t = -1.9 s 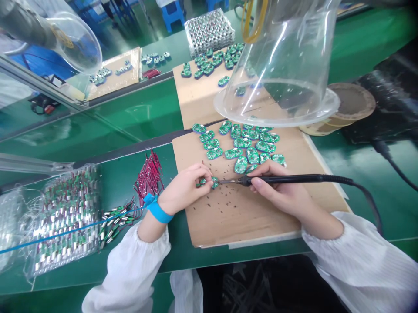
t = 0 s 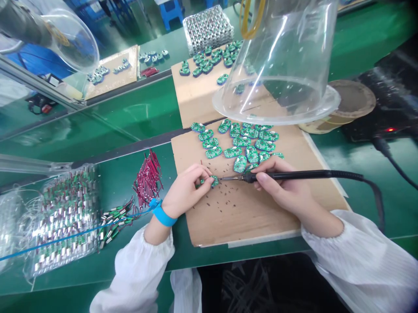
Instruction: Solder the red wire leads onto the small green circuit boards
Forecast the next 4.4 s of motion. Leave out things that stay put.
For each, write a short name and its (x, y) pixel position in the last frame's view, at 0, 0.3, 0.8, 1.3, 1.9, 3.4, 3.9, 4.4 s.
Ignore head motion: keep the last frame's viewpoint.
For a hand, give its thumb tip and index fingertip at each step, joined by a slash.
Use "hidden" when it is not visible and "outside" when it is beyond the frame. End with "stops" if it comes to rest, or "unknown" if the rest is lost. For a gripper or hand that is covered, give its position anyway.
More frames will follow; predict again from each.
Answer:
black soldering iron: (280, 176) (276, 176) (277, 176) (283, 172) (289, 170) (280, 180) (284, 177) (292, 173)
left hand: (211, 180)/(208, 185) (211, 180)/(208, 185) (211, 180)/(207, 186) (211, 181)/(210, 179) (211, 183)/(215, 175) (211, 186)/(214, 184) (211, 187)/(214, 185) (213, 190)/(217, 182)
right hand: (256, 174)/(256, 176) (252, 177)/(252, 177) (254, 176)/(255, 177) (267, 167)/(264, 170) (272, 164)/(268, 168) (255, 178)/(256, 180) (263, 173)/(263, 177) (271, 167)/(269, 168)

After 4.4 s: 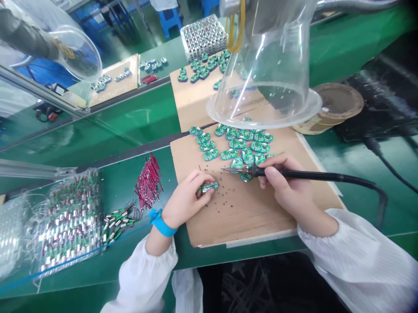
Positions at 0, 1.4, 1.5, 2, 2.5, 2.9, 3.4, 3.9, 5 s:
black soldering iron: (283, 173) (256, 201) (249, 204) (231, 197) (247, 199) (253, 195) (250, 196) (258, 189) (270, 190)
small green circuit board: (213, 186) (39, 167) stops
small green circuit board: (236, 163) (236, 163) (236, 163) (209, 181) (214, 189) stops
red wire lead: hidden hidden hidden (140, 157) (204, 181) (205, 183) hidden hidden (208, 194)
left hand: (211, 191)/(214, 183) (161, 166)/(162, 160) (143, 164)/(143, 162) (141, 156)/(142, 159) (203, 187)/(204, 188) (206, 189)/(205, 191) (203, 191)/(202, 194) (205, 195)/(204, 200) (206, 198)/(207, 203)
right hand: (264, 168)/(262, 169) (238, 197)/(229, 194) (235, 198)/(223, 195) (221, 193)/(209, 192) (226, 191)/(219, 188) (231, 187)/(223, 184) (230, 186)/(221, 182) (237, 183)/(232, 165) (247, 189)/(244, 188)

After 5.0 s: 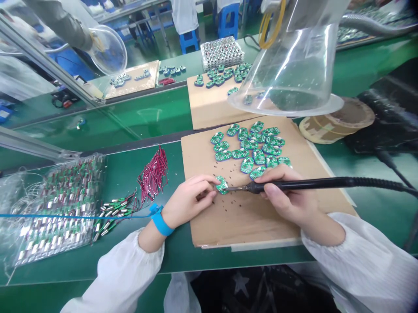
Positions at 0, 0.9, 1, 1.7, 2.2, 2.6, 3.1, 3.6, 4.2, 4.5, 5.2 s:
black soldering iron: (287, 185) (281, 186) (281, 186) (282, 187) (280, 186) (291, 181) (234, 190) (232, 191) (235, 194) (235, 195) (236, 198)
small green circuit board: (221, 185) (221, 185) (221, 185) (221, 183) (221, 184) (222, 184) (215, 182) (212, 188) (213, 190) stops
red wire lead: (216, 190) (217, 190) (217, 190) (216, 190) (217, 189) (210, 183) (201, 175) hidden hidden hidden hidden
small silver and green wired component: hidden hidden hidden hidden hidden hidden hidden hidden hidden (70, 187) (139, 174)
bunch of silver and green wired components: (115, 216) (115, 216) (115, 216) (115, 216) (115, 216) (115, 216) (115, 216) (128, 196) (116, 180) stops
left hand: (214, 194)/(214, 200) (214, 191)/(211, 199) (214, 191)/(211, 199) (214, 191)/(211, 199) (214, 191)/(211, 199) (213, 191)/(211, 199) (148, 162)/(149, 158) (132, 197)/(130, 193) (106, 162)/(101, 158) (64, 187)/(89, 178) (148, 172)/(151, 173)
right hand: (262, 185)/(258, 183) (254, 187)/(253, 186) (254, 187)/(252, 186) (254, 188)/(252, 187) (253, 186)/(250, 185) (267, 178)/(262, 177) (229, 188)/(214, 183) (223, 191)/(213, 187) stops

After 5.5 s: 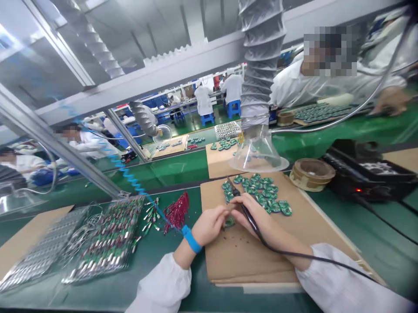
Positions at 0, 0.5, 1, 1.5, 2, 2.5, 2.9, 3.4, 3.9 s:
black soldering iron: (249, 217) (248, 227) (250, 226) (254, 225) (270, 224) (274, 210) stops
left hand: (225, 211)/(224, 222) (231, 225)/(226, 236) (228, 222)/(231, 226) (229, 221)/(230, 222) (225, 218)/(224, 220) (228, 222)/(228, 225) stops
right hand: (234, 212)/(231, 205) (233, 220)/(231, 223) (233, 218)/(233, 221) (233, 218)/(233, 218) (250, 217)/(246, 206) (259, 209)/(261, 214) (258, 210)/(260, 214) stops

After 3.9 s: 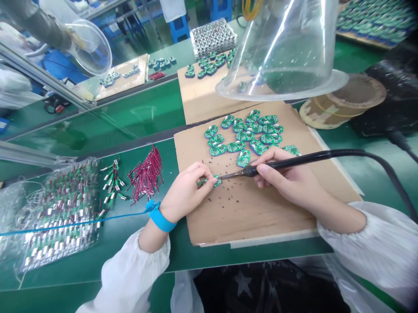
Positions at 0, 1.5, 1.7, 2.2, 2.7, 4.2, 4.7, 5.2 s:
black soldering iron: (281, 164) (283, 163) (282, 164) (283, 163) (298, 155) (250, 192) (247, 186) (298, 171)
small green circuit board: (217, 181) (217, 182) (218, 181) (219, 182) (217, 182) (86, 127) stops
small green circuit board: (243, 158) (243, 158) (243, 158) (243, 158) (243, 158) (228, 186) (228, 180) (230, 181)
small silver and green wired component: (202, 181) (203, 181) (203, 182) (205, 183) (202, 184) (83, 134) stops
left hand: (215, 179)/(212, 185) (214, 181)/(214, 185) (215, 180)/(214, 185) (215, 180)/(214, 185) (212, 185)/(213, 186) (165, 162)/(166, 154) (216, 179)/(217, 184) (223, 189)/(221, 195)
right hand: (256, 166)/(257, 169) (260, 163)/(261, 168) (258, 165)/(261, 170) (260, 163)/(261, 169) (277, 151)/(272, 153) (231, 192)/(222, 180) (231, 190)/(222, 173) (270, 169)/(269, 155)

